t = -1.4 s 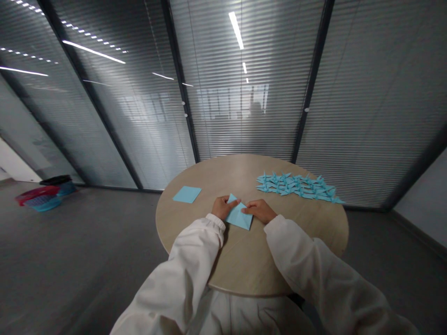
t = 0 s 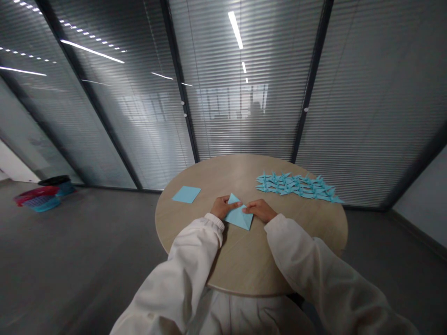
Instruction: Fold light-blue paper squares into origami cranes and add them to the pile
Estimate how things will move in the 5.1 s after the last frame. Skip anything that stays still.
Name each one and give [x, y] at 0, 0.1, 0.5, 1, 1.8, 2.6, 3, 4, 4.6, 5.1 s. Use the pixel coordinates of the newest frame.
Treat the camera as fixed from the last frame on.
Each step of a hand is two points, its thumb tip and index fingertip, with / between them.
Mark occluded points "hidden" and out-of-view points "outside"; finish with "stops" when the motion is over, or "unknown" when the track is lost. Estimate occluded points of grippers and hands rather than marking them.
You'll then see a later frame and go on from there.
partly folded light-blue paper: [240, 216] [240, 216] [240, 217] [238, 212] [241, 215] [240, 217] [242, 219] [240, 213] [244, 207] [246, 216]
left hand: [244, 205]/[238, 206] [244, 205]/[238, 205] [244, 207]/[238, 206] [242, 202]/[234, 202] [246, 206]/[238, 204] [241, 198]/[239, 205] [242, 200]/[241, 203] [235, 195]/[234, 199] [236, 194]/[233, 199] [246, 206]/[240, 214]
right hand: [243, 211]/[245, 215] [242, 211]/[245, 215] [242, 209]/[244, 212] [243, 208]/[245, 210] [244, 207]/[245, 210] [243, 207]/[246, 211] [242, 208]/[246, 213] [244, 206]/[245, 210] [251, 197]/[250, 200] [247, 200]/[246, 201]

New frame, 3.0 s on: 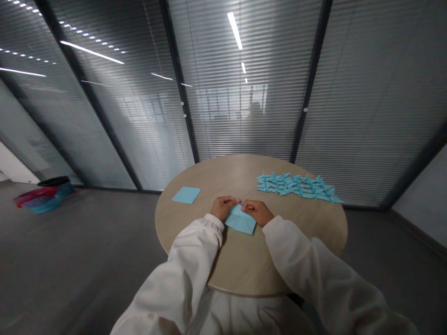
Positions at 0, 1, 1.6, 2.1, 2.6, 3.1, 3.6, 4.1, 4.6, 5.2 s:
partly folded light-blue paper: [241, 220] [239, 214] [243, 208] [245, 217] [241, 203] [235, 198] [238, 199] [241, 200] stops
left hand: [241, 201]/[240, 204] [235, 195]/[233, 199] [235, 195]/[233, 199] [245, 207]/[239, 215] [237, 198]/[233, 206] [235, 195]/[233, 200] [239, 200]/[237, 202] [243, 203]/[244, 206] stops
right hand: [241, 209]/[246, 213] [243, 206]/[244, 210] [250, 197]/[250, 200] [246, 200]/[245, 202] [248, 198]/[245, 188] [242, 209]/[238, 205] [242, 206]/[242, 207] [244, 205]/[247, 205] [244, 205]/[249, 204] [244, 205]/[252, 198]

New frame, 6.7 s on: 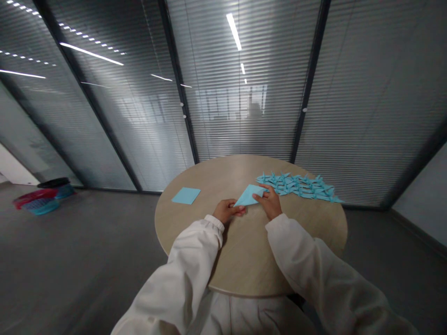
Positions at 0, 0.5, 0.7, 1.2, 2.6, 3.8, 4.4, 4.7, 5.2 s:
left hand: [245, 207]/[244, 208] [245, 206]/[244, 208] [244, 206]/[245, 209] [242, 199]/[245, 207] [243, 201]/[242, 196] [247, 210]/[245, 209] [249, 212]/[247, 215] [250, 211]/[246, 213] [248, 208]/[245, 209]
right hand: [254, 195]/[260, 185] [254, 194]/[260, 185] [254, 194]/[260, 185] [253, 196]/[259, 187] [257, 192]/[263, 185] [252, 197]/[256, 188] [248, 202]/[251, 189] [247, 202]/[251, 187] [245, 205]/[249, 191]

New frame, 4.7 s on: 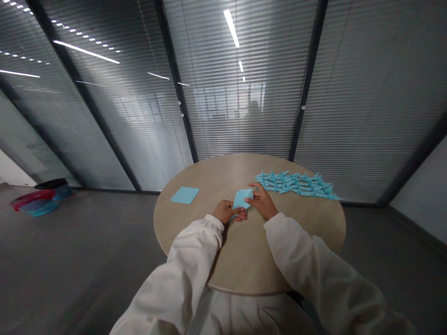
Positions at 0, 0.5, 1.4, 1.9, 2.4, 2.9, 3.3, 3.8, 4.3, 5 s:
partly folded light-blue paper: [242, 199] [240, 195] [239, 194] [242, 194] [245, 190] [248, 190] [248, 188] [243, 194] [242, 194] [242, 203]
left hand: [248, 211]/[245, 213] [246, 207]/[243, 209] [246, 205]/[243, 208] [246, 207]/[244, 210] [245, 207]/[243, 210] [245, 206]/[243, 209] [242, 203]/[240, 206] [243, 206]/[235, 189] [236, 200]/[232, 187] [240, 205]/[239, 200]

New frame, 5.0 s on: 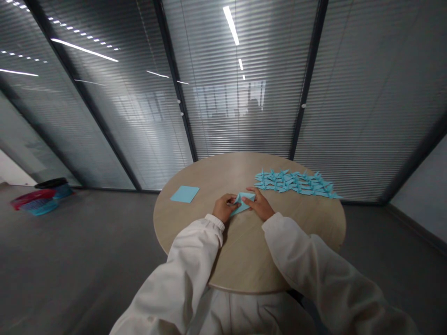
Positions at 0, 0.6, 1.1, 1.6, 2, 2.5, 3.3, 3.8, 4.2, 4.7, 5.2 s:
partly folded light-blue paper: [242, 202] [240, 198] [236, 197] [241, 205] [241, 204] [236, 204] [234, 203] [233, 206] [238, 209] stops
left hand: [240, 204]/[239, 199] [238, 199]/[235, 198] [232, 193]/[231, 197] [239, 199]/[238, 205] [237, 195]/[238, 202] [231, 193]/[236, 195] [230, 190]/[236, 192] [235, 195]/[235, 197] [239, 197]/[240, 198] [237, 195]/[237, 198] [236, 195]/[237, 198]
right hand: [243, 199]/[246, 190] [245, 204]/[246, 191] [243, 203]/[246, 195] [246, 198]/[247, 192] [248, 197]/[248, 191] [247, 201]/[239, 200] [246, 204]/[236, 203] [245, 207]/[236, 206] [241, 205]/[242, 207] [240, 208]/[243, 210] [241, 210]/[242, 211]

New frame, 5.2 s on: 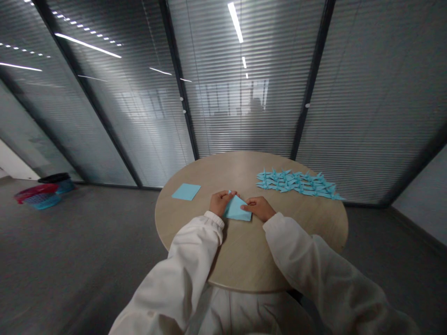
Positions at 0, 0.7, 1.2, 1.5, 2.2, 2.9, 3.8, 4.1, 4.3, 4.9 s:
left hand: [237, 193]/[238, 196] [235, 191]/[237, 195] [233, 189]/[237, 196] [241, 198]/[237, 202] [242, 202]/[238, 201] [243, 204]/[240, 201] [236, 192]/[233, 199] [242, 197]/[237, 203] [237, 193]/[237, 203] [231, 189]/[232, 195]
right hand: [242, 208]/[243, 209] [241, 208]/[244, 210] [241, 209]/[244, 211] [241, 209]/[243, 211] [241, 210]/[243, 211] [242, 207]/[242, 211] [247, 201]/[247, 205] [244, 203]/[244, 206] [244, 203]/[244, 206] [248, 197]/[247, 201]

